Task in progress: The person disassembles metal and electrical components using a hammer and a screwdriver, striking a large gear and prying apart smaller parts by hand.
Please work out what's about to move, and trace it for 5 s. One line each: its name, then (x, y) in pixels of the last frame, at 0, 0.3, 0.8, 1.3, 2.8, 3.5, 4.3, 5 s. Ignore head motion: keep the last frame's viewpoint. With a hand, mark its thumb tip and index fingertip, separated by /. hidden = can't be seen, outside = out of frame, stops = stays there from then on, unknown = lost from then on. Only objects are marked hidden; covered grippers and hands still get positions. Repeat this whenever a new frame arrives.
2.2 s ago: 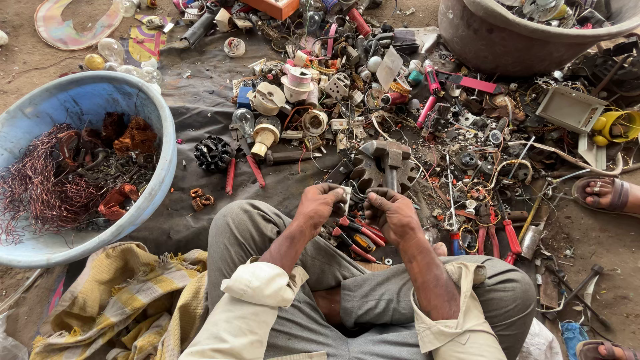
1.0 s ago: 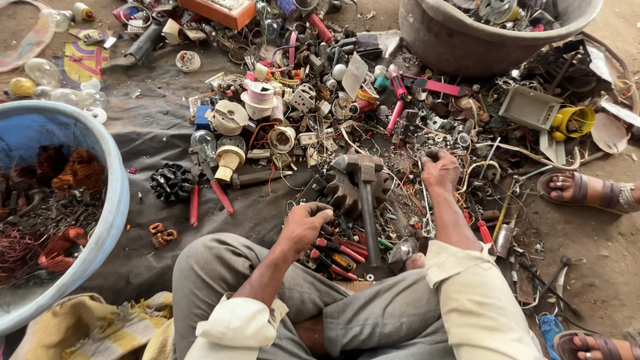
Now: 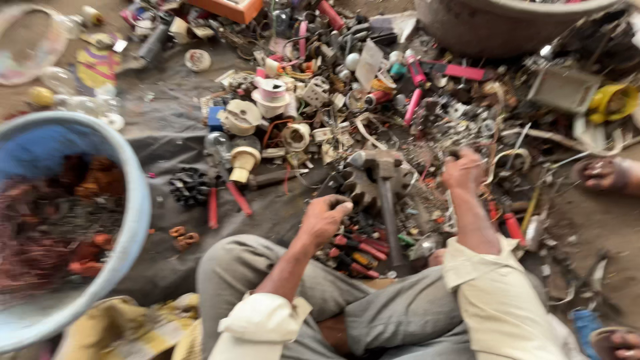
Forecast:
steel hammer with dark handle: (385, 190) (385, 190) (383, 195) (382, 190) (382, 191) (382, 187) (412, 177) (376, 188)
small metal electrical part with wires: (344, 203) (360, 204) (347, 204) (337, 181) (346, 177) stops
left hand: (350, 204)/(351, 204) (353, 204)/(360, 200) (336, 194)/(352, 199) (339, 178)/(339, 188) (345, 171)/(347, 174) (347, 180)/(344, 181) (347, 181)/(341, 185) (346, 181)/(341, 189)
right hand: (442, 158)/(445, 151) (384, 199)/(386, 195) (389, 218)/(391, 207) (384, 203)/(375, 212) (382, 221)/(392, 213) (381, 213)/(383, 208) (396, 214)/(405, 196) (382, 214)/(393, 201)

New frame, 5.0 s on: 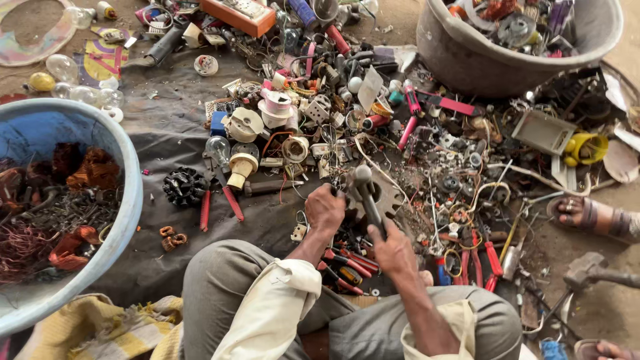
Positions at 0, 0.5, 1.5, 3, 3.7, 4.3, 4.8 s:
steel hammer with dark handle: (369, 202) (382, 196) (450, 185) (370, 230) stops
small metal electrical part with wires: (337, 187) (337, 188) (339, 188) (360, 221) (370, 225) (364, 219) (366, 220)
left hand: (339, 192)/(334, 200) (340, 193)/(336, 196) (343, 191)/(336, 194) (358, 220)/(359, 218) (363, 224)/(361, 223) (355, 217)/(351, 210) (355, 224)/(357, 215)
right hand: (374, 227)/(385, 216) (376, 220)/(387, 207) (419, 225)/(428, 208) (388, 234)/(389, 223) (392, 227)/(381, 220) (384, 228)/(381, 219) (381, 222)/(381, 210)

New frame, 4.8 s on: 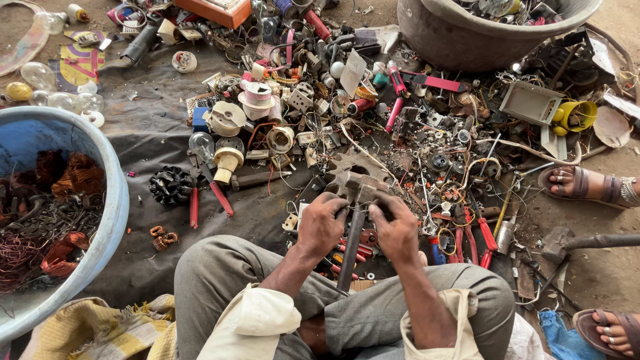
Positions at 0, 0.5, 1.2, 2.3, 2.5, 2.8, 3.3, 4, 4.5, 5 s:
small metal electrical part with wires: (357, 206) (340, 191) (344, 189) (345, 189) (344, 188) (345, 186) (360, 197) (362, 222) (362, 236) (356, 225)
left hand: (347, 211)/(348, 202) (345, 196)/(342, 180) (350, 191)/(347, 181) (350, 192)/(350, 189) (350, 192)/(349, 189) (350, 190)/(348, 187) (359, 195)/(364, 193) (346, 218)/(352, 218) (351, 238)/(352, 235) (332, 214)/(340, 213)
right hand: (372, 208)/(371, 195) (409, 172)/(407, 172) (417, 162)/(420, 159) (421, 164)/(426, 161) (420, 164)/(425, 164) (423, 162)/(426, 163) (391, 207)/(387, 207) (381, 230)/(377, 230) (376, 233)/(379, 225) (379, 229)/(372, 227)

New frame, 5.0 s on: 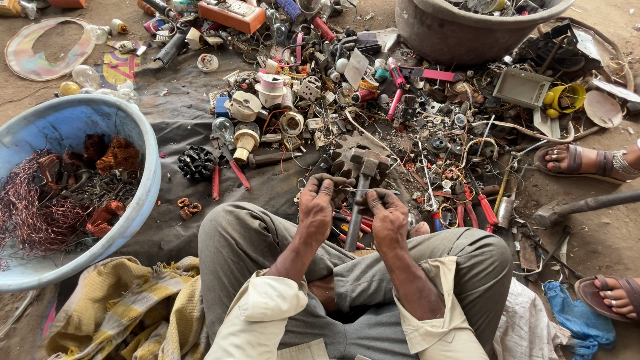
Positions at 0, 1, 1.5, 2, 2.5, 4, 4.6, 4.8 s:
small metal electrical part with wires: (350, 190) (337, 196) (353, 203) (353, 204) (346, 190) (337, 182) (345, 175) (342, 172)
left hand: (327, 179)/(335, 178) (326, 180)/(328, 183) (351, 198)/(353, 198) (346, 204)/(354, 207) (338, 191)/(344, 190) (341, 182)/(337, 178) (336, 171)/(341, 175) (333, 169)/(337, 175)
right hand: (371, 194)/(365, 194) (353, 205)/(349, 205) (362, 195)/(358, 194) (362, 196)/(358, 202) (358, 190)/(357, 182) (404, 128)/(405, 126) (356, 175)/(356, 170) (369, 178)/(371, 169)

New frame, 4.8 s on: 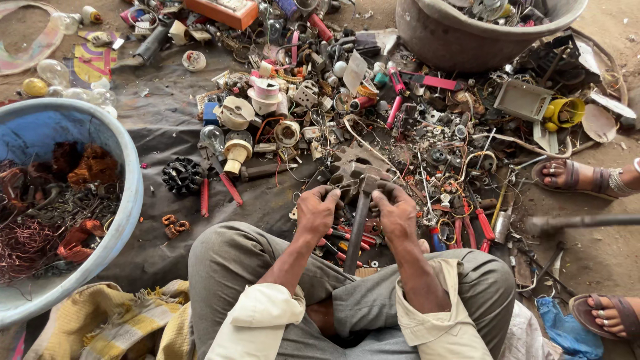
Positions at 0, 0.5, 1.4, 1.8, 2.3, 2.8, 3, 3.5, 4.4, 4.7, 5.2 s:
steel hammer with dark handle: (362, 205) (370, 203) (370, 170) (364, 175) (361, 174) (364, 171) (378, 190) (356, 206) stops
small metal electrical part with wires: (347, 190) (314, 181) (325, 173) (324, 174) (324, 176) (327, 174) (321, 171) (356, 188) (357, 194) (355, 196) (351, 185)
left hand: (338, 188)/(341, 193) (320, 178)/(319, 186) (324, 176)/(324, 190) (326, 174)/(325, 184) (329, 174)/(323, 184) (331, 173)/(324, 181) (325, 168)/(322, 175) (351, 185)/(350, 187) (359, 189)/(359, 190) (349, 179)/(352, 187) (349, 180)/(350, 177)
right hand: (375, 196)/(377, 186) (368, 202)/(360, 211) (374, 193)/(379, 173) (372, 189)/(378, 175) (371, 195)/(378, 177) (371, 190)/(379, 177) (379, 199)/(379, 207) (379, 194)/(371, 188) (364, 198)/(358, 199) (368, 208)/(361, 209) (364, 199)/(361, 201)

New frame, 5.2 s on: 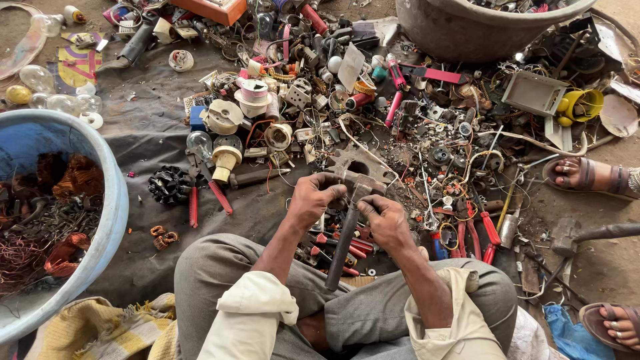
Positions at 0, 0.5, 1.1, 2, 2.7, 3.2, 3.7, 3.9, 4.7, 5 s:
steel hammer with dark handle: (351, 215) (351, 215) (351, 215) (365, 197) (382, 171) (383, 187) (358, 221) stops
small metal electrical part with wires: (345, 191) (343, 192) (316, 178) (329, 181) (328, 178) (328, 173) (356, 184) (365, 191) (359, 184) (355, 183)
left hand: (343, 187)/(344, 183) (345, 188)/(345, 187) (318, 175)/(318, 176) (331, 178)/(328, 184) (332, 177)/(327, 181) (332, 170)/(326, 171) (351, 183)/(349, 180) (354, 185)/(354, 183) (359, 185)/(363, 182) (358, 184)/(362, 182)
right hand: (359, 205)/(356, 207) (369, 199)/(362, 205) (364, 210)/(373, 206) (362, 213)/(375, 197) (379, 198)/(392, 181) (381, 194)/(381, 194) (364, 214)/(372, 205) (376, 199)/(375, 191) (409, 164)/(405, 163) (417, 160)/(412, 164)

